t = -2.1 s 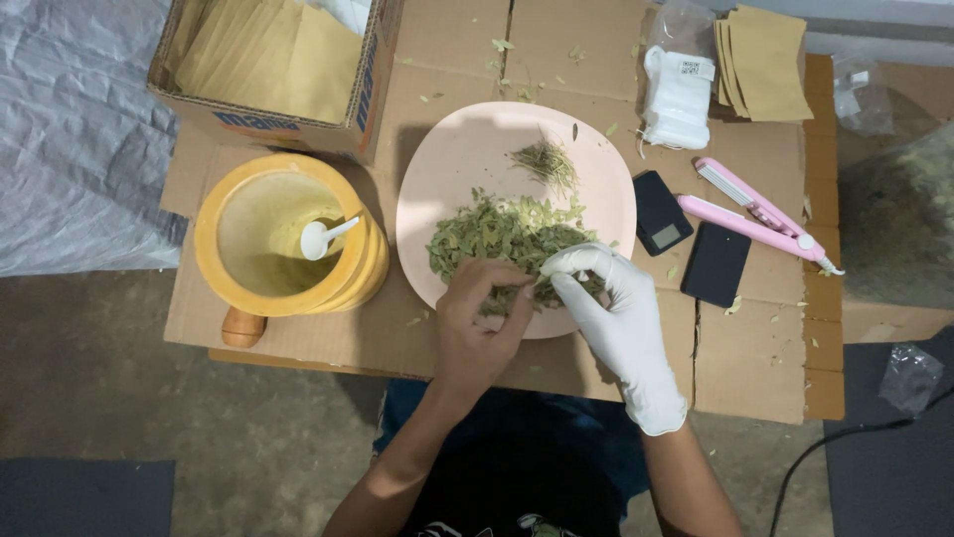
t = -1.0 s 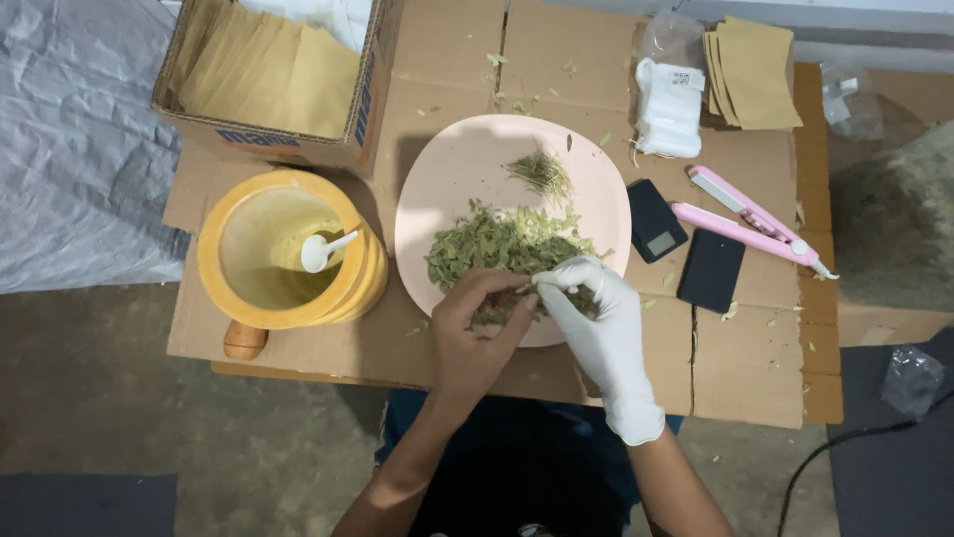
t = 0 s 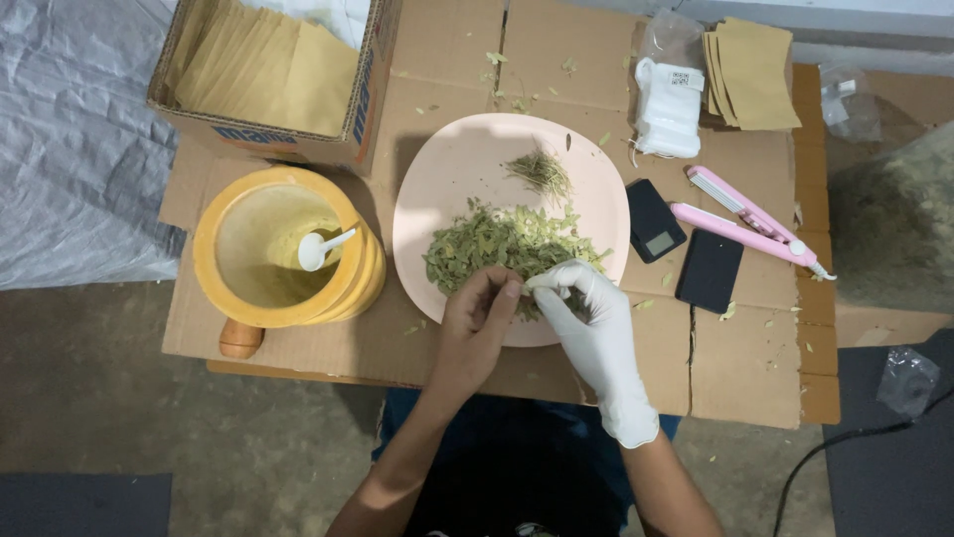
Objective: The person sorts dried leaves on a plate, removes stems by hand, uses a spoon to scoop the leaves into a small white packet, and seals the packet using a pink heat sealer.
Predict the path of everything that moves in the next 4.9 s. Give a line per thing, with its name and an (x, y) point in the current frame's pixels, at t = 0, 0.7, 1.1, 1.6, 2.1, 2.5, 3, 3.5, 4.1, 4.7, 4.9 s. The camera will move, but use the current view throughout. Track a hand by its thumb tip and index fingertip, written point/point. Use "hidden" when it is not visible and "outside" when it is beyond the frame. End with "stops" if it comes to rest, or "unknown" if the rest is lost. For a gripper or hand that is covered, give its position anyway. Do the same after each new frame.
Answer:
left hand: (513, 282)/(526, 291) (524, 291)/(526, 294) (520, 288)/(524, 295) (516, 289)/(518, 294) (496, 280)/(509, 265) (518, 291)/(520, 279) (514, 290)/(520, 289) (509, 290)/(516, 289) (510, 286)/(515, 283) (485, 281)/(492, 284) (497, 285)/(498, 271)
right hand: (538, 289)/(531, 286) (536, 290)/(530, 285) (548, 281)/(537, 279) (553, 275)/(540, 274) (547, 281)/(539, 278) (538, 284)/(534, 274) (534, 292)/(530, 284) (534, 290)/(530, 282) (538, 289)/(532, 283) (546, 268)/(539, 265) (542, 240)/(545, 231)

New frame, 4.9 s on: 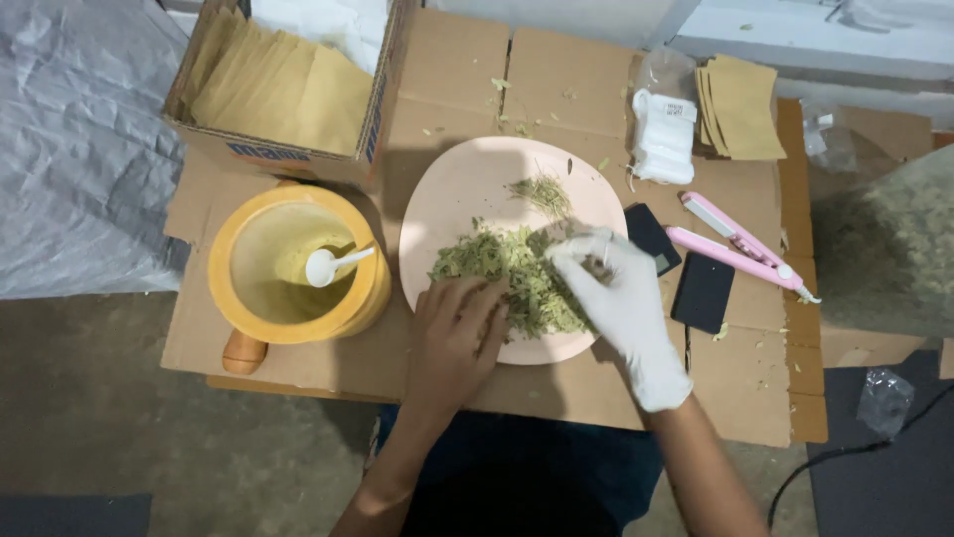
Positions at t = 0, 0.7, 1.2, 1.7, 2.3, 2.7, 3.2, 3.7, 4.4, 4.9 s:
pile of dried green leaves: (511, 277) (511, 277) (486, 287) (483, 292) (486, 297) (475, 295) (473, 298) (480, 309) (516, 298) (516, 296)
left hand: (503, 304)/(504, 290) (483, 333)/(486, 322) (490, 325)/(474, 314) (489, 337)/(477, 322) (492, 333)/(475, 301) (492, 317)/(457, 274) (493, 320)/(454, 275) (495, 322)/(456, 278) (518, 290)/(514, 268) (510, 286)/(513, 284)
right hand: (547, 261)/(550, 253) (574, 184)/(568, 169) (508, 250)/(507, 244) (486, 272)/(482, 271) (491, 261)/(481, 253) (482, 242)/(476, 235) (461, 249)/(474, 246) (484, 259)/(486, 243) (525, 276)/(523, 267) (517, 287)/(518, 276)

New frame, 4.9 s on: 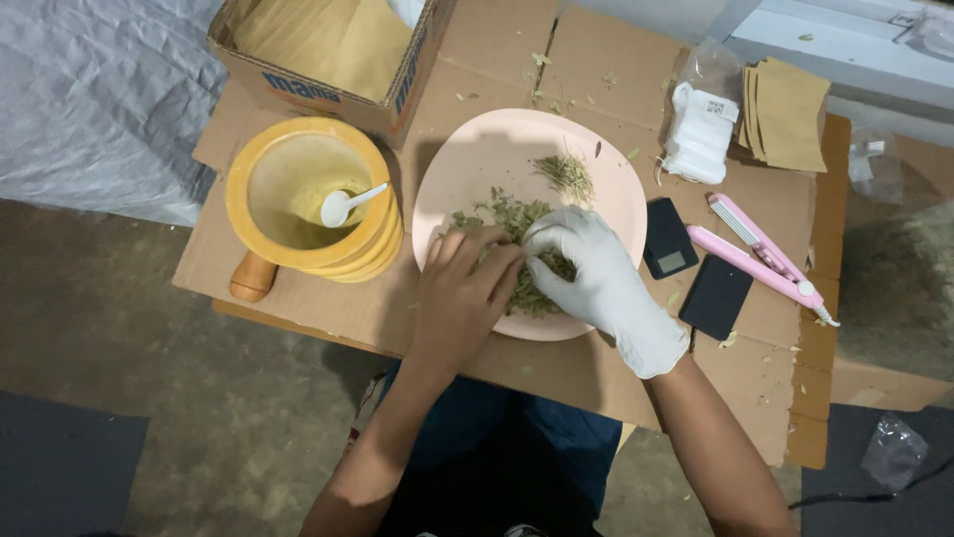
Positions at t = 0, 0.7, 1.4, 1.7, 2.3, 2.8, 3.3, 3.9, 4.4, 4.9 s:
pile of dried green leaves: (522, 258) (525, 253) (529, 248) (530, 253) (530, 254) (521, 250) (515, 249) (497, 259) (500, 256) (505, 243)
left hand: (519, 255)/(522, 253) (512, 244)/(514, 247) (514, 276)/(509, 234) (498, 287)/(490, 247) (534, 319)/(514, 279) (529, 343)/(522, 282) (527, 332)/(517, 282) (511, 311)/(501, 291) (514, 310)/(503, 291) (494, 293)/(493, 271)
right hand: (526, 262)/(528, 251) (536, 259)/(532, 237) (581, 200)/(589, 204) (600, 187)/(610, 139) (584, 303)/(590, 279) (555, 279)/(561, 248) (568, 254)/(568, 246) (497, 238)/(510, 216) (522, 247)/(528, 239) (525, 281)/(530, 278)

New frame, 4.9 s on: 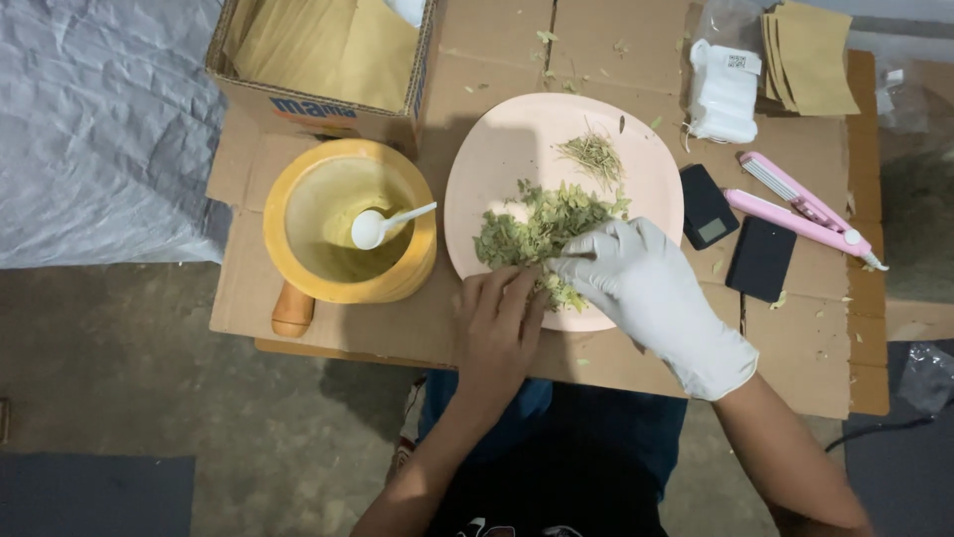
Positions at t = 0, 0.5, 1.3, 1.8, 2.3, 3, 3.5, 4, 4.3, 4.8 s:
left hand: (545, 292)/(540, 270) (549, 290)/(548, 286) (550, 297)/(544, 283) (564, 295)/(543, 261) (563, 288)/(542, 260) (557, 287)/(540, 261) (529, 285)/(531, 271) (527, 278)/(533, 271) (531, 284)/(529, 266) (524, 294)/(515, 256)
right hand: (569, 273)/(574, 269) (566, 289)/(577, 295) (623, 152)/(628, 140) (538, 236)/(536, 232) (545, 241)/(543, 235) (547, 239)/(550, 234) (547, 242)/(545, 240) (538, 257)/(534, 255) (572, 236)/(561, 238) (547, 255)/(548, 241)

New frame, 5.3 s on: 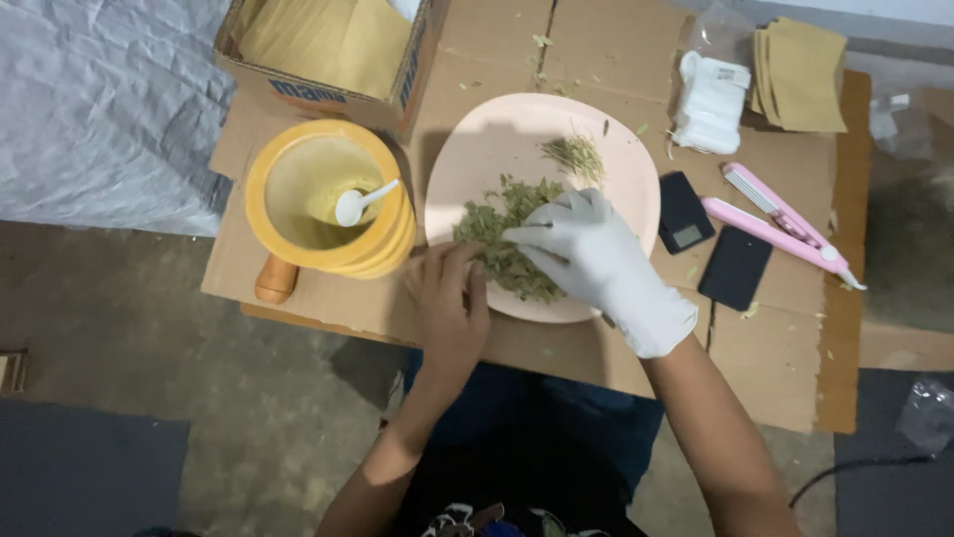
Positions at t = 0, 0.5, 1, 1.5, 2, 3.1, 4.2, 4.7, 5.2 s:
pile of dried green leaves: (510, 239) (528, 260) (534, 259) (521, 258) (522, 258) (517, 253) stops
left hand: (473, 260)/(487, 247) (504, 272)/(508, 264) (518, 254)/(514, 247) (510, 249)/(509, 249) (509, 252)/(508, 252) (503, 256)/(505, 248) (497, 251)/(503, 242) (490, 248)/(495, 241) (492, 254)/(495, 252)
right hand: (522, 245)/(519, 239) (534, 236)/(532, 226) (529, 244)/(521, 226) (513, 249)/(496, 212) (522, 245)/(500, 210) (512, 245)/(517, 238) (510, 243)/(517, 235) (506, 244)/(509, 236) (504, 249)/(507, 243)

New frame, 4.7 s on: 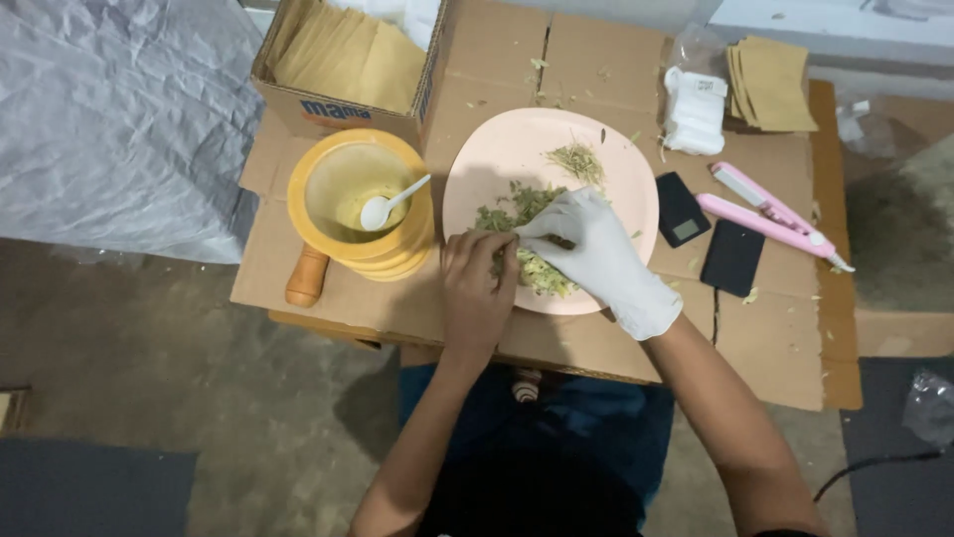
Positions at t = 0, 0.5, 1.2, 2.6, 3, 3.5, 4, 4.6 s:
pile of dried green leaves: (529, 240) (532, 245) (556, 237) (549, 232) (551, 231) (550, 229) stops
left hand: (509, 243)/(513, 236) (510, 249)/(513, 247) (514, 248)/(516, 248) (581, 275)/(554, 256) (571, 280)/(549, 259) (566, 258)/(543, 259) (560, 264)/(557, 242) (549, 252)/(547, 249)
right hand: (521, 243)/(523, 234) (520, 246)/(523, 240) (580, 192)/(581, 183) (583, 248)/(585, 233) (590, 235)/(597, 226) (575, 252)/(569, 236) (574, 249)/(564, 240) (568, 245)/(559, 239)

